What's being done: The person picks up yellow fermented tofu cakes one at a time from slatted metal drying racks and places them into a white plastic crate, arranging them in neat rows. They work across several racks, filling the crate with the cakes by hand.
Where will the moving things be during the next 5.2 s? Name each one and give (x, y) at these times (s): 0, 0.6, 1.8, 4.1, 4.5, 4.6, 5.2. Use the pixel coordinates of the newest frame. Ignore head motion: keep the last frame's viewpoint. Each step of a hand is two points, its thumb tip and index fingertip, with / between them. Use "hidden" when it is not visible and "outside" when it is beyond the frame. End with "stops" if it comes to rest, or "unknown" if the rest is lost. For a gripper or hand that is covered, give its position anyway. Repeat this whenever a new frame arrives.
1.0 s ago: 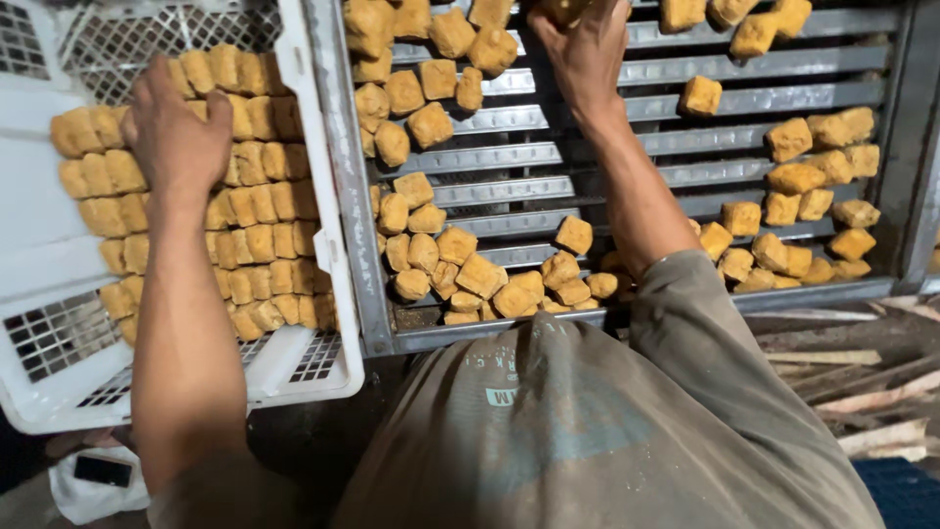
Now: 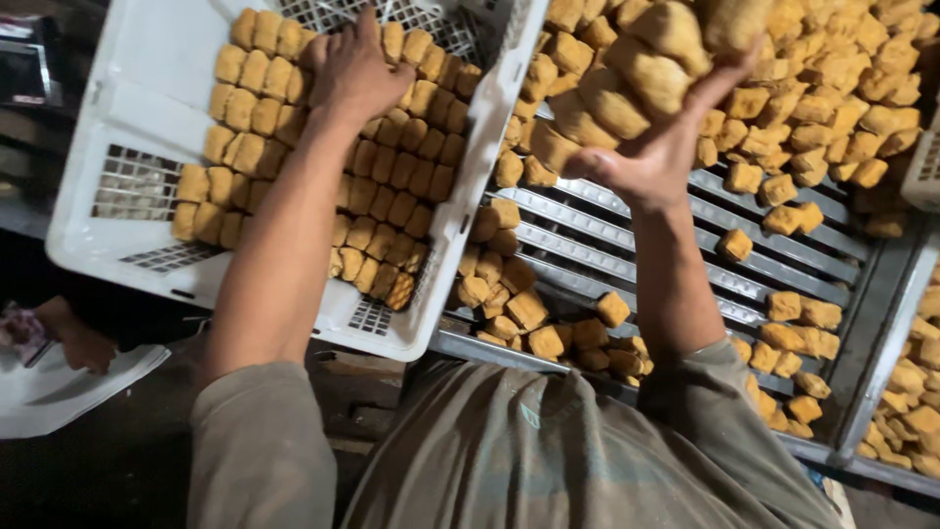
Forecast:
handful of yellow tofu cakes: (646, 73) outside outside hidden hidden hidden hidden
left hand: (417, 57)/outside (407, 84)/(393, 72) (418, 80)/(397, 31) (329, 54)/(294, 5) (320, 53)/outside (321, 51)/outside (412, 49)/outside
right hand: (585, 157)/(749, 48) (315, 1)/outside outside outside outside outside outside

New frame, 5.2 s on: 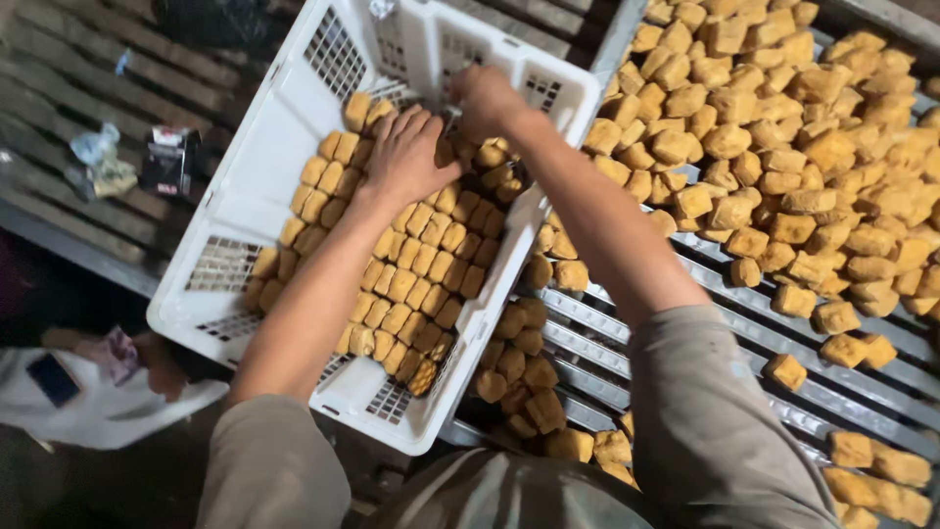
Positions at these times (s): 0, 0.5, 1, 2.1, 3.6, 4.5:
yellow tofu cake: (491, 154) (476, 149) (461, 143) (471, 157) hidden hidden
left hand: (461, 168)/(436, 120) (439, 164)/(437, 132) (460, 170)/(443, 127) (457, 179)/(443, 145) (433, 179)/(415, 160) (423, 177)/(412, 146)
right hand: (456, 130)/(447, 102) (478, 127)/(475, 120) (467, 161)/(456, 140) (474, 144)/(486, 118) (452, 113)/(458, 93) (453, 166)/(441, 152)

